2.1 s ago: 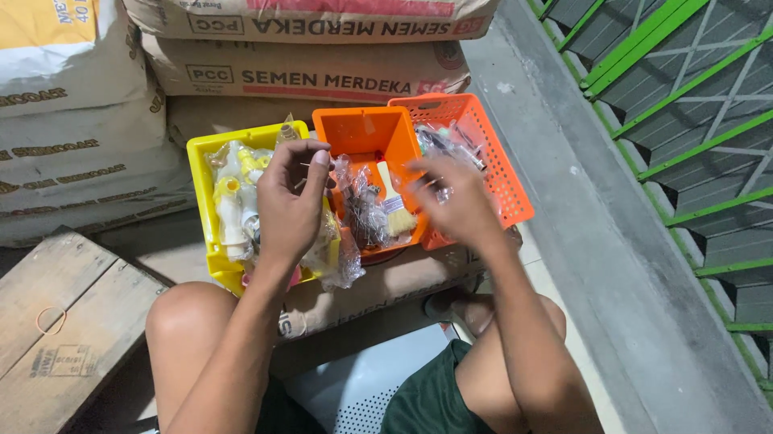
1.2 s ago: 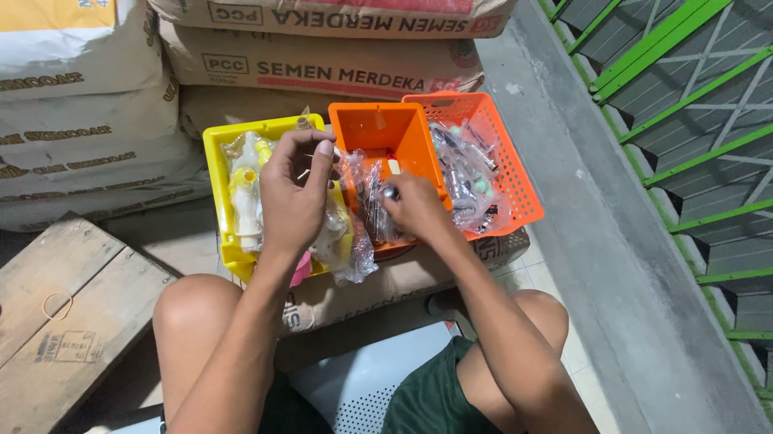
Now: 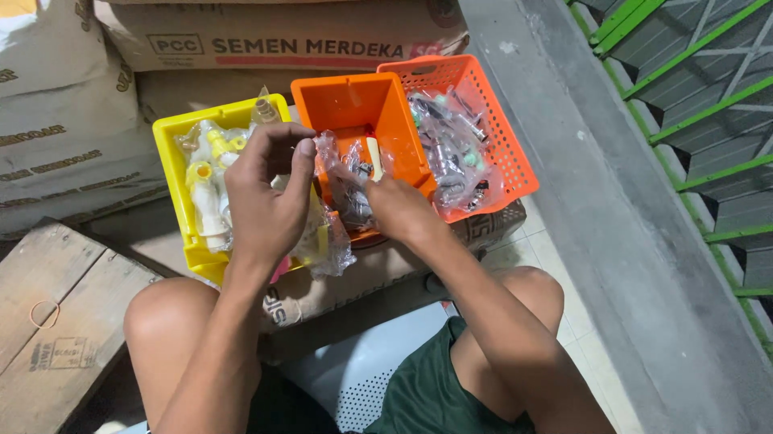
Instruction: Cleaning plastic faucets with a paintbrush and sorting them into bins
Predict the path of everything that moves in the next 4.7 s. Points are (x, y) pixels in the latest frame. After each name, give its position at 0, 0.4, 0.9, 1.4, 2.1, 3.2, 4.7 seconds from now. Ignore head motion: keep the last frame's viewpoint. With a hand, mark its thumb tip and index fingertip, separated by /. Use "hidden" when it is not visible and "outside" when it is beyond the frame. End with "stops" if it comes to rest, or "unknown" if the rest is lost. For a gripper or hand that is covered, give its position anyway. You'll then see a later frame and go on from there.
paintbrush with red-tipped cream handle: (374, 160) (380, 151) (344, 129) (207, 121) (178, 121) (182, 120) (290, 100)
white plastic faucet with yellow nozzle: (232, 147) (232, 147) (232, 147) (232, 147) (232, 147) (232, 147) (437, 108)
clear plastic faucet bag: (237, 143) (237, 143) (237, 143) (237, 143) (237, 143) (237, 143) (445, 110)
left hand: (306, 140)/(309, 130) (329, 152)/(330, 141) (317, 143)/(329, 136) (212, 122)/(226, 119) (197, 123)/(212, 117) (195, 121)/(210, 114) (352, 139)/(333, 93)
right hand: (384, 224)/(371, 195) (387, 193)/(384, 175) (348, 212)/(344, 146) (345, 222)/(340, 177) (362, 188)/(360, 169) (347, 215)/(343, 185) (480, 95)/(460, 89)

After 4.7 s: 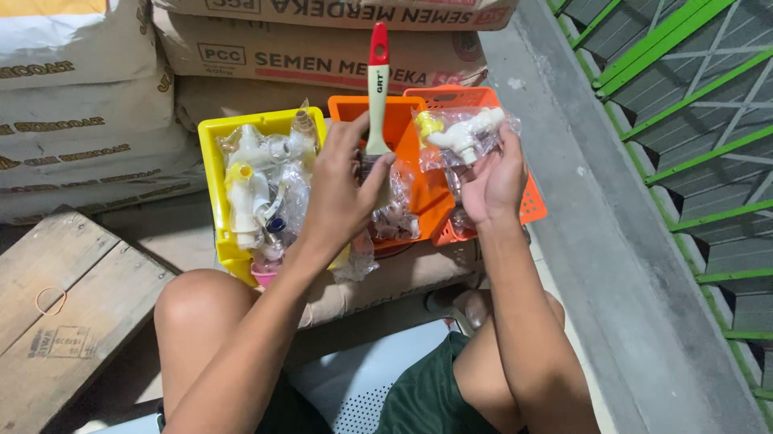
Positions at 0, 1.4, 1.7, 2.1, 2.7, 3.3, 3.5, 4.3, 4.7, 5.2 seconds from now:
paintbrush with red-tipped cream handle: (377, 115) (292, 163) stops
white plastic faucet with yellow nozzle: (460, 134) (380, 174) (373, 171) (377, 171) (383, 181) (383, 180) (395, 183) (413, 163) (498, 135) (448, 196)
clear plastic faucet bag: (466, 136) (412, 154) (410, 155) (406, 162) (405, 184) (403, 178) (408, 181) (422, 156) (351, 95) (435, 142)
left hand: (387, 154)/(373, 112) (394, 198)/(381, 155) (388, 196)/(377, 154) (371, 202)/(377, 156) (362, 207)/(378, 169) (362, 208)/(378, 163) (367, 192)/(379, 155) (373, 185)/(373, 168) (292, 126)/(297, 129) (364, 180)/(363, 143)
right hand: (500, 125)/(481, 119) (440, 141)/(429, 145) (478, 133)/(463, 128) (445, 145)/(442, 133) (411, 176)/(415, 181) (420, 166)/(418, 151) (433, 169)/(427, 155) (470, 137)/(461, 135) (562, 110)/(530, 104) (461, 146)/(449, 155)

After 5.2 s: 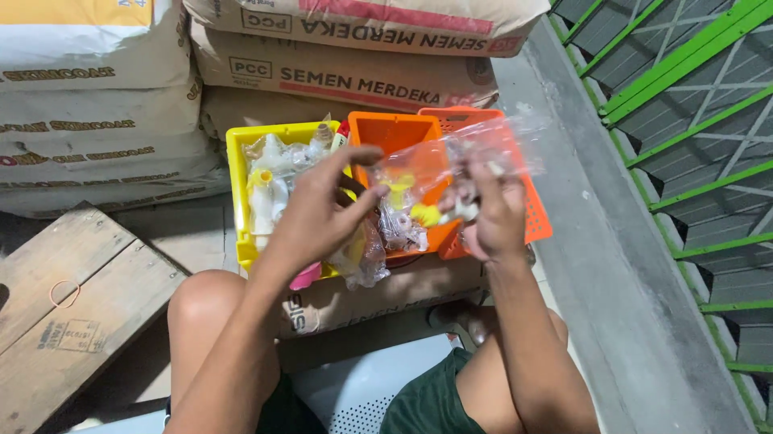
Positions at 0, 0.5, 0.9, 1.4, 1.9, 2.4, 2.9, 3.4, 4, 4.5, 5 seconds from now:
paintbrush with red-tipped cream handle: (337, 145) (337, 145) (328, 163) (355, 166) (339, 112) (372, 104) (343, 153) (323, 172) (280, 196) (204, 203) (242, 177)
white plastic faucet with yellow nozzle: (463, 207) (426, 220) (462, 219) (509, 190) (550, 189) (420, 184) (428, 189) (424, 188) (430, 222) (415, 206) (436, 187)
clear plastic faucet bag: (453, 157) (399, 204) (393, 224) stops
left hand: (380, 190)/(381, 155) (281, 140)/(278, 122) (343, 194)/(325, 169) (338, 189)/(336, 170) (302, 150)/(297, 122) (365, 121)/(357, 98) (368, 170)/(366, 154) (350, 179)/(348, 159) (343, 197)/(344, 174) (309, 188)/(312, 161) (314, 168)/(319, 147)
right hand: (473, 163)/(461, 171) (412, 237)/(409, 197) (449, 200)/(443, 163) (548, 155)/(514, 141) (598, 182)/(569, 171) (428, 185)/(434, 148) (435, 170)/(433, 152) (434, 205)/(438, 159) (429, 209)/(440, 168) (409, 215)/(424, 154) (435, 185)/(441, 138)

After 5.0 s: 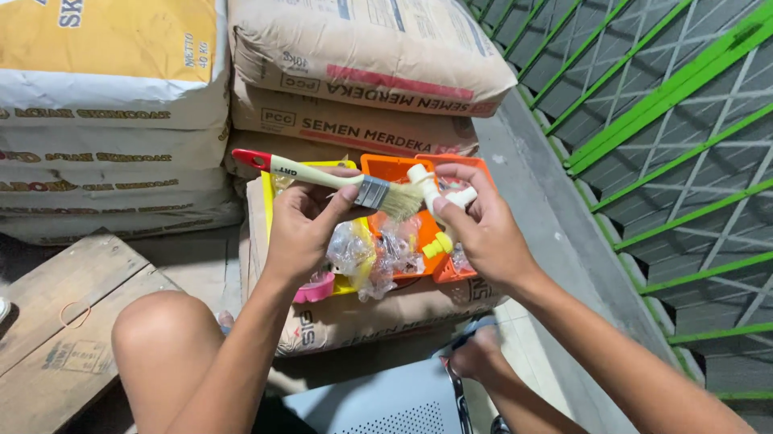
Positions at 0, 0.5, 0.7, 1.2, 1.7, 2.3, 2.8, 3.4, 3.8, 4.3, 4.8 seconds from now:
paintbrush with red-tipped cream handle: (329, 181) (335, 199) (331, 200) (361, 212) (349, 211) (329, 223) (310, 206) (335, 216) (322, 207) (340, 219) (332, 222)
white plastic faucet with yellow nozzle: (438, 206) (420, 228) (413, 226) (426, 222) (413, 242) (397, 233) (396, 243) (408, 239) (407, 241) (403, 244) (398, 244)
left hand: (350, 188)/(351, 174) (355, 208)/(356, 192) (352, 206)/(354, 193) (381, 223)/(385, 209) (365, 225)/(368, 211) (349, 236)/(351, 220) (332, 215)/(335, 200) (363, 231)/(367, 216) (354, 222)/(356, 205) (363, 232)/(367, 221) (359, 236)/(362, 223)
right hand: (439, 204)/(441, 171) (428, 233)/(422, 197) (421, 225)/(414, 194) (442, 204)/(431, 196) (428, 229)/(409, 215) (411, 228)/(396, 210) (404, 234)/(395, 220) (415, 226)/(406, 208) (413, 233)/(403, 218) (418, 237)/(408, 224) (409, 231)/(399, 216)

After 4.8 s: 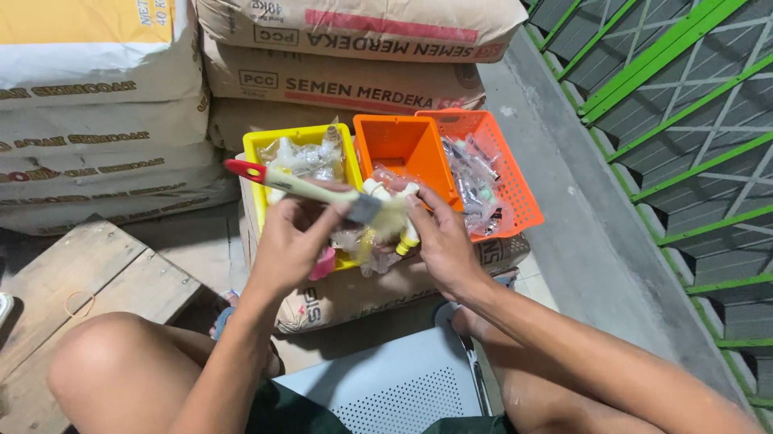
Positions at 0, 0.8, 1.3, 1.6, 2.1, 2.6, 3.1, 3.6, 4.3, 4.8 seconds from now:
paintbrush with red-tipped cream handle: (320, 193) (308, 184) (290, 180) (301, 189) (309, 185) (310, 186) (330, 192) (312, 181) (316, 182) (314, 197)
white plastic faucet with yellow nozzle: (399, 211) (404, 209) (393, 204) (388, 201) (392, 195) (398, 190) (401, 185) (394, 198) (394, 200) (389, 206)
left hand: (352, 207)/(354, 192) (336, 191)/(337, 177) (320, 186)/(323, 169) (330, 200)/(332, 180) (336, 192)/(339, 175) (337, 196)/(340, 177) (356, 209)/(359, 190) (344, 193)/(347, 174) (342, 193)/(342, 178) (342, 210)/(344, 195)
right hand: (410, 196)/(398, 180) (410, 195)/(392, 180) (401, 198)/(390, 176) (402, 198)/(392, 176) (400, 200)/(386, 168) (413, 192)/(406, 165) (421, 192)/(418, 167) (403, 201)/(398, 173) (407, 199)/(399, 174) (397, 208)/(394, 185)

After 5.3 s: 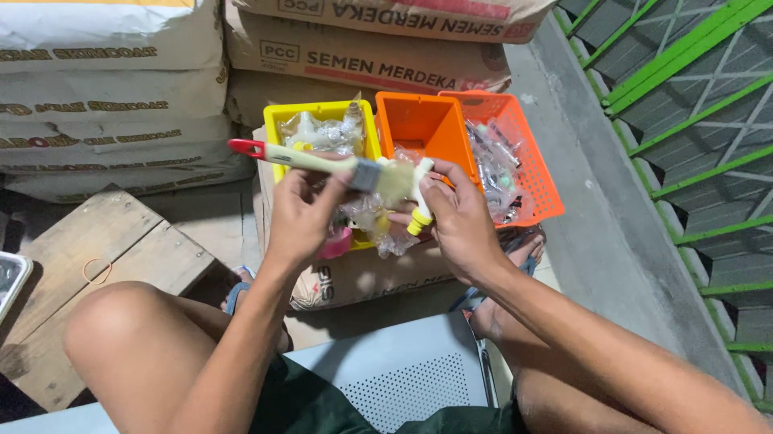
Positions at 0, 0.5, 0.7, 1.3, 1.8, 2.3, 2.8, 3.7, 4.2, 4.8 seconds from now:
paintbrush with red-tipped cream handle: (324, 165) (343, 181) (348, 191) (313, 164) (330, 168) (306, 159) (363, 181) (479, 161) (442, 166) (438, 203)
white plastic faucet with yellow nozzle: (418, 190) (402, 185) (401, 191) (405, 204) (418, 204) (402, 195) (376, 215) (360, 201) (358, 214) (355, 222)
left hand: (350, 178)/(350, 158) (374, 187)/(376, 194) (374, 202)/(376, 202) (352, 186)/(353, 168) (357, 178)/(357, 166) (307, 154)/(318, 154) (359, 159)/(368, 178) (332, 158)/(366, 141) (323, 162)/(373, 157) (329, 167)/(377, 165)
right hand: (423, 185)/(418, 163) (425, 186)/(422, 165) (420, 195)/(415, 174) (410, 199)/(403, 177) (416, 195)/(409, 173) (394, 204)/(403, 167) (367, 215)/(373, 216) (484, 133)/(473, 127) (428, 181)/(427, 188) (415, 201)/(419, 195)

